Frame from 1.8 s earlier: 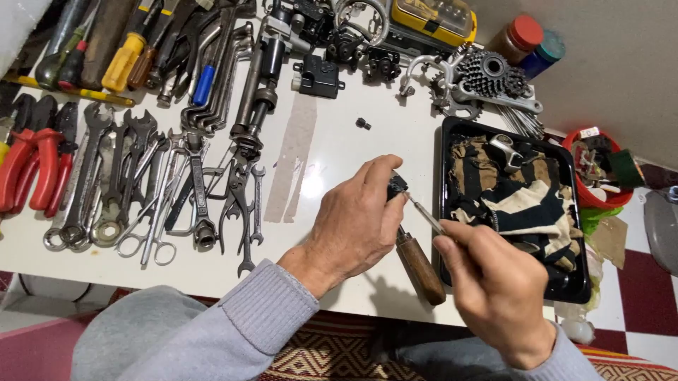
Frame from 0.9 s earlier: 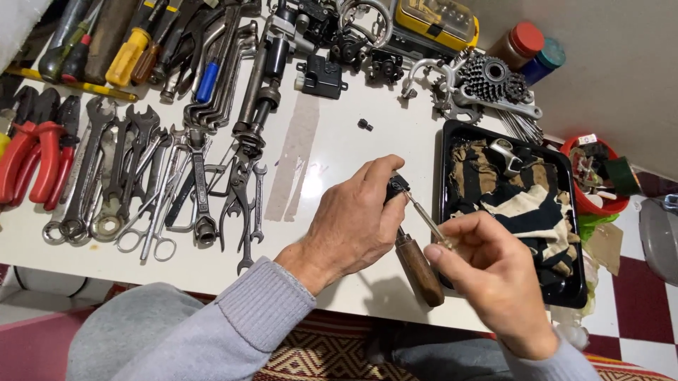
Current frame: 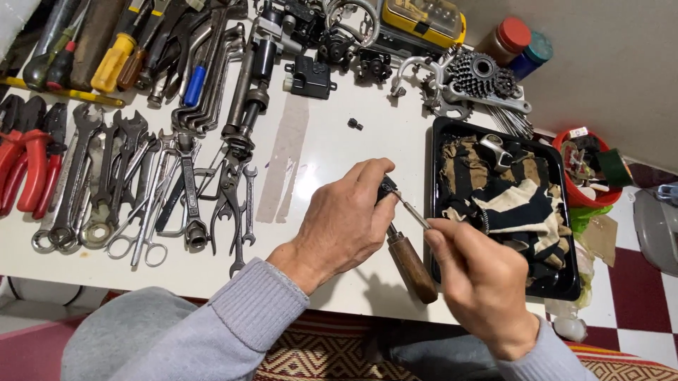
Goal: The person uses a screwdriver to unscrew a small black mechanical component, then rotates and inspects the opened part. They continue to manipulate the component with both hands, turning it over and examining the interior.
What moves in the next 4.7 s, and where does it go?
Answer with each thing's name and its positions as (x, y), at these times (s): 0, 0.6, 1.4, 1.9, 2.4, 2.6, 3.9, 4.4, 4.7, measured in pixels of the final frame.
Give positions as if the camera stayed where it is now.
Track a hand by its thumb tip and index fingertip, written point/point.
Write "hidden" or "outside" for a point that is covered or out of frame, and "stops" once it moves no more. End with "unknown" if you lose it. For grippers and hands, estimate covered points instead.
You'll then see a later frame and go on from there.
right hand: (433, 237)/(429, 226) (427, 242)/(427, 232) (431, 226)/(424, 233) (424, 237)/(420, 230) (426, 234)/(421, 237) (420, 241)/(428, 229) (421, 231)/(428, 218) (414, 242)/(425, 227) (424, 234)/(415, 229)

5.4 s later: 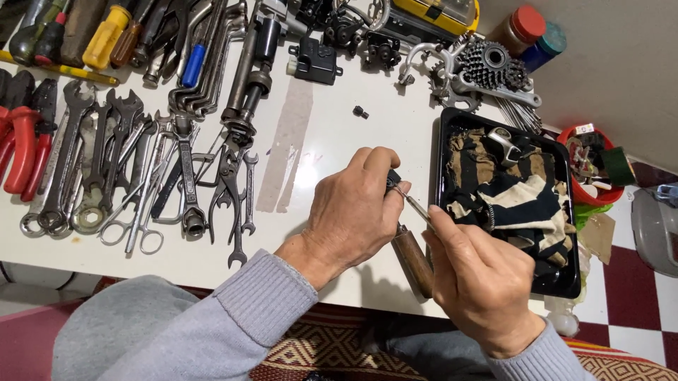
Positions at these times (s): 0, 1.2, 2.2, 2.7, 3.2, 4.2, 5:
black and silver bicycle gear shifter: (391, 181) (373, 178) (373, 188) stops
small screwdriver with clear yellowish handle: (427, 218) (422, 221) (414, 228) (413, 225) (417, 223) (409, 226) (410, 226)
left hand: (405, 185)/(393, 169) (398, 178)/(382, 156) (388, 190)/(374, 173) (390, 187)/(373, 171) (395, 189)/(377, 173) (388, 189)/(373, 174) (389, 191)/(377, 178)
right hand: (431, 231)/(434, 210) (414, 237)/(420, 219) (429, 234)/(423, 240) (416, 241)/(418, 228) (420, 237)/(426, 224) (418, 231)/(414, 240) (417, 236)/(411, 238)

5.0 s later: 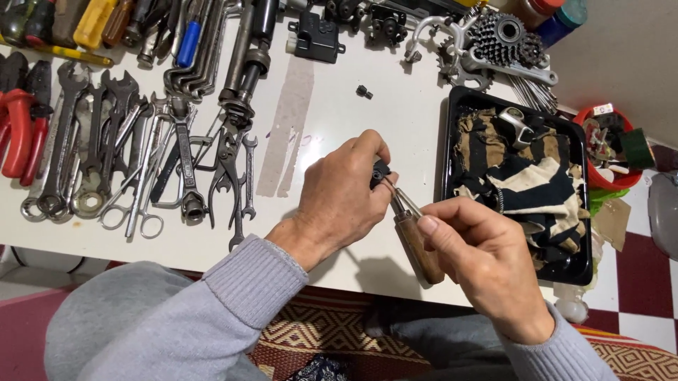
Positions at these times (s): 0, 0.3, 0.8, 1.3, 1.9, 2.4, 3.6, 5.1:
left hand: (396, 176)/(383, 162) (402, 176)/(391, 167) (394, 177)/(388, 170) (394, 180)/(389, 174) (393, 177)/(387, 170) (397, 178)/(390, 172) (391, 172)/(385, 165) (387, 189)/(385, 183)
right hand: (425, 223)/(418, 226) (422, 223)/(427, 205) (428, 228)/(418, 217) (425, 223)/(431, 211) (428, 222)/(420, 217) (433, 219)/(422, 231) (409, 237)/(420, 225) (418, 233)/(425, 225)

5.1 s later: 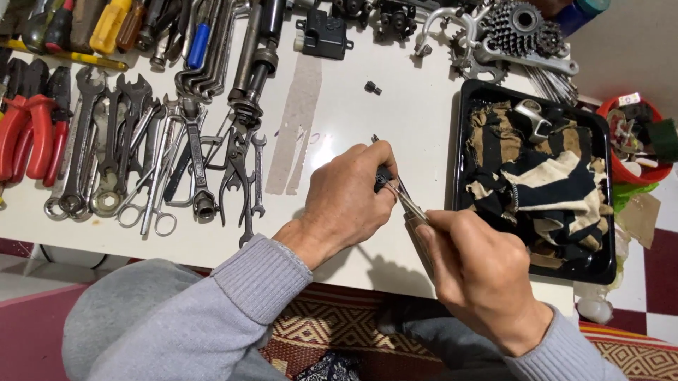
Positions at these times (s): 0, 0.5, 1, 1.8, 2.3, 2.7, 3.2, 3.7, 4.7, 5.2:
left hand: (393, 186)/(390, 180) (391, 182)/(386, 177) (390, 184)/(389, 178) (391, 185)/(390, 180) (393, 185)/(386, 179) (392, 183)/(387, 178) (399, 180)/(390, 174) (400, 183)/(386, 180) (410, 175)/(396, 176) (413, 174)/(399, 178)
right hand: (423, 230)/(431, 223) (428, 221)/(427, 238) (420, 227)/(425, 208) (423, 227)/(422, 212) (425, 225)/(417, 232) (427, 216)/(419, 241) (417, 231)/(429, 229) (420, 231)/(425, 234) (421, 230)/(426, 227) (436, 223)/(427, 216)

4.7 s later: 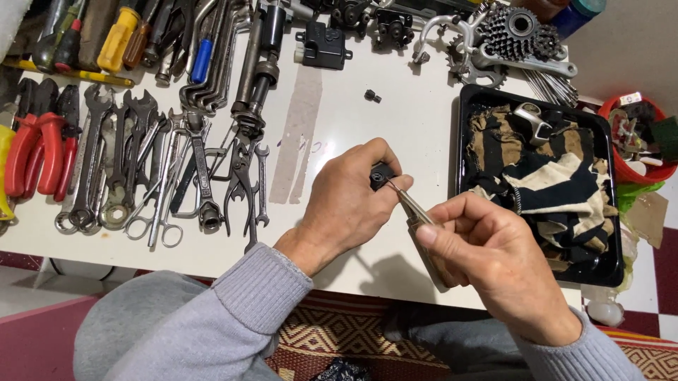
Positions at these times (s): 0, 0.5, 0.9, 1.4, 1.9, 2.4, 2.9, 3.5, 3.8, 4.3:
black and silver bicycle gear shifter: (379, 176) (380, 176) (382, 178) (382, 181) (380, 180) (379, 178) (380, 176) (364, 168) (363, 167) (384, 177)
small screwdriver with clear yellowish handle: (423, 216) (428, 211) (428, 215) (421, 216) (421, 217) (422, 217) (422, 214) (372, 207) (365, 204) (395, 227)
left hand: (409, 178)/(395, 180) (412, 177)/(398, 182) (413, 180)/(399, 182) (405, 184)/(391, 181) (401, 183)/(388, 178) (399, 179)/(387, 175) (401, 176)/(388, 174) (354, 102)/(382, 133) (353, 116)/(380, 134) (376, 119)/(401, 141)
right hand: (421, 233)/(426, 230) (435, 225)/(427, 218) (437, 228)/(429, 222) (427, 229)/(426, 217) (429, 229)/(421, 221) (434, 220)/(420, 218) (434, 220)/(421, 215) (386, 212)/(381, 209) (384, 216)/(376, 211) (364, 233)/(401, 165)

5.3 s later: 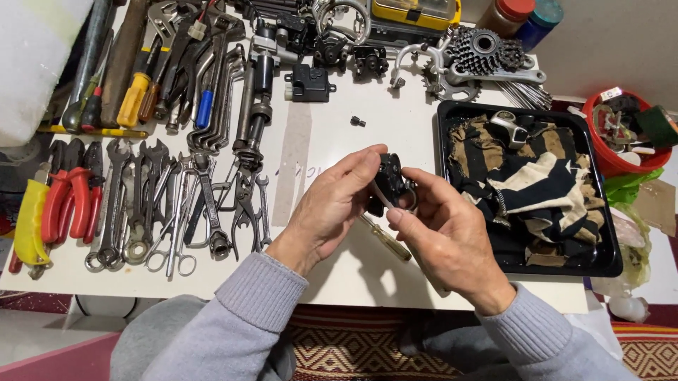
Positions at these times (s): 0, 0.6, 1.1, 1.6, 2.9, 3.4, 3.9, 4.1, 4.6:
black and silver bicycle gear shifter: (389, 182) (390, 184) (390, 183) (399, 182) (396, 173) (401, 178) (410, 191) (414, 196) (416, 189)
left hand: (374, 158)/(388, 150) (381, 162)/(390, 148) (385, 161)/(392, 150) (380, 161)/(391, 153) (383, 156)/(393, 131) (389, 163)/(399, 140) (398, 176)/(411, 152) (403, 180)/(416, 156) (427, 226)/(414, 152)
right hand: (393, 216)/(400, 171) (402, 212)/(408, 172) (402, 215)/(410, 177) (417, 206)/(402, 180) (430, 201)/(422, 172) (396, 216)/(415, 177) (383, 237)/(430, 166) (377, 242)/(430, 167) (394, 227)/(427, 163)

